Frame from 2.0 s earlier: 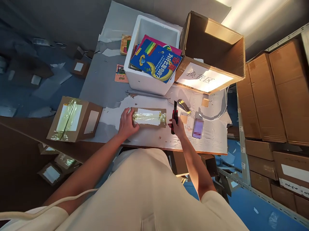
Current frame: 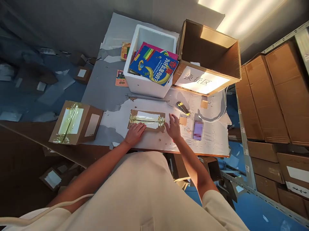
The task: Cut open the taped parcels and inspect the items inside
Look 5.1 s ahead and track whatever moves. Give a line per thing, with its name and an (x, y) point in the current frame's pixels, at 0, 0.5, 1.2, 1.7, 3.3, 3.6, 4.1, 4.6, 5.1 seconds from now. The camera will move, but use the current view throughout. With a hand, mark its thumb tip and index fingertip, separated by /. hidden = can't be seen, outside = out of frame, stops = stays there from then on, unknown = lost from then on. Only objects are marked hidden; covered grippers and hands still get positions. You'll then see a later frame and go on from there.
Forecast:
small taped cardboard parcel: (147, 121) (147, 120) (148, 119) (147, 123) (150, 123) (145, 124) (141, 122) stops
red and black utility knife: (173, 127) (174, 134) stops
green and yellow children's booklet: hidden hidden hidden hidden hidden (152, 124) (145, 122) (155, 122) (144, 125)
white foam wrapping sheet: hidden (147, 121) (147, 121) (147, 121) (139, 123) (149, 126) (136, 122) (116, 127) (99, 132)
left hand: (143, 132)/(147, 127) (141, 133)/(147, 130) (133, 130)/(136, 112) (129, 126)/(135, 114) (139, 133)/(131, 113) (144, 131)/(137, 101) (132, 124)/(133, 118) unknown
right hand: (165, 123)/(168, 115) (153, 113)/(157, 113) (151, 130)/(149, 123) (153, 139)/(149, 135) (142, 123)/(142, 122) (150, 118)/(150, 118) (158, 129)/(163, 120) (165, 125)/(165, 117) (156, 120)/(155, 112)

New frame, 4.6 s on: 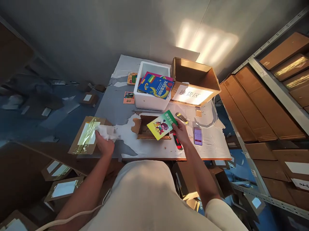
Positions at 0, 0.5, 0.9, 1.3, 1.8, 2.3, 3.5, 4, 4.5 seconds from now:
small taped cardboard parcel: (151, 127) (151, 127) (151, 127) (151, 127) (151, 127) (151, 127) (151, 127) (154, 130) (155, 119)
green and yellow children's booklet: (162, 125) (156, 128) (154, 127) (157, 126) (160, 132) (155, 124) (154, 86) stops
white foam wrapping sheet: (133, 130) (118, 136) (118, 136) (118, 136) (118, 136) (118, 136) (125, 132) hidden hidden
right hand: (172, 123)/(171, 119) (166, 119)/(162, 115) (162, 118)/(161, 117) (162, 115)/(160, 113) (162, 117)/(159, 111) (163, 113)/(161, 112) (178, 107)/(180, 105) (172, 131)/(161, 129) (178, 135)/(173, 129)

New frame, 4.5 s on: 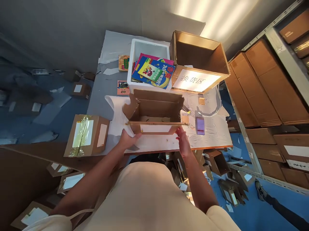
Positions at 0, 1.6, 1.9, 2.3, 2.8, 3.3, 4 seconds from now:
small taped cardboard parcel: (155, 115) (237, 181) (235, 201) (209, 205) hidden hidden hidden
small taped cardboard parcel: (87, 136) (87, 136) (87, 136) (87, 136) (87, 136) (91, 135) (153, 129)
white foam wrapping sheet: hidden (208, 161) (205, 165) (203, 168) hidden hidden hidden
right hand: (183, 132)/(176, 124) (260, 207)/(267, 198) (242, 229)/(253, 226) (213, 202)/(217, 197) (173, 139)/(170, 132) (93, 118)/(96, 114) (161, 137)/(166, 135)

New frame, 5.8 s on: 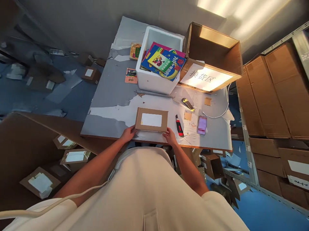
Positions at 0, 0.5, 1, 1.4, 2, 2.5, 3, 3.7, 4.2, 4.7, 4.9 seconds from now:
red and black utility knife: (179, 126) (179, 126) (179, 126) (179, 126) (179, 126) (179, 126) (179, 126) (161, 114) (149, 115) (179, 120) (183, 123)
right hand: (164, 134)/(164, 128) (167, 122)/(167, 127) (168, 132)/(167, 127) (164, 132)/(163, 129) (167, 124)/(165, 128) (164, 134)/(163, 128) (171, 120)/(168, 122) (164, 118)/(160, 110) (153, 118)/(142, 112) (184, 122)/(171, 117) (188, 126)/(179, 118)

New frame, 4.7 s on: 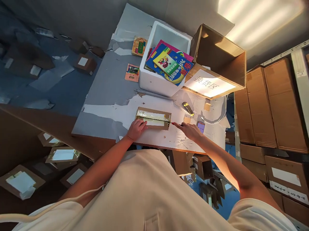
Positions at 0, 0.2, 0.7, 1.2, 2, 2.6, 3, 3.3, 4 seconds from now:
red and black utility knife: (180, 126) (185, 129) (178, 132) (176, 128) (179, 128) (180, 135) (165, 130) (169, 132) (172, 124)
left hand: (147, 127)/(148, 123) (147, 127)/(148, 123) (150, 128)/(150, 108) (150, 127)/(150, 108) (151, 127)/(151, 108) (152, 126)/(150, 107) (147, 126)/(141, 117) (144, 124)/(142, 115) (135, 121)/(130, 118)
right hand: (186, 128)/(173, 122) (189, 133)/(180, 125) (178, 132)/(177, 123) (177, 129)/(177, 121) (178, 131)/(175, 122) (180, 140)/(179, 131) (164, 129)/(163, 127) (166, 133)/(166, 131) (170, 124)/(170, 122)

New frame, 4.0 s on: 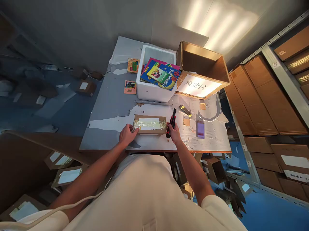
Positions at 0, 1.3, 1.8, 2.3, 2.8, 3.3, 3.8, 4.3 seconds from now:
red and black utility knife: (171, 124) (174, 131) (174, 137) (183, 132) (173, 130) (172, 131) stops
left hand: (137, 128)/(133, 126) (150, 133)/(147, 116) (151, 133)/(147, 116) (150, 133)/(147, 116) (148, 142)/(148, 131) (146, 141)/(147, 131) (143, 138)/(142, 121) (135, 130)/(138, 117)
right hand: (170, 124)/(170, 124) (175, 135)/(171, 125) (174, 142)/(171, 131) (181, 136)/(184, 129) (171, 133)/(174, 128) (154, 124)/(153, 117) (157, 118)/(152, 115) (159, 139)/(159, 139)

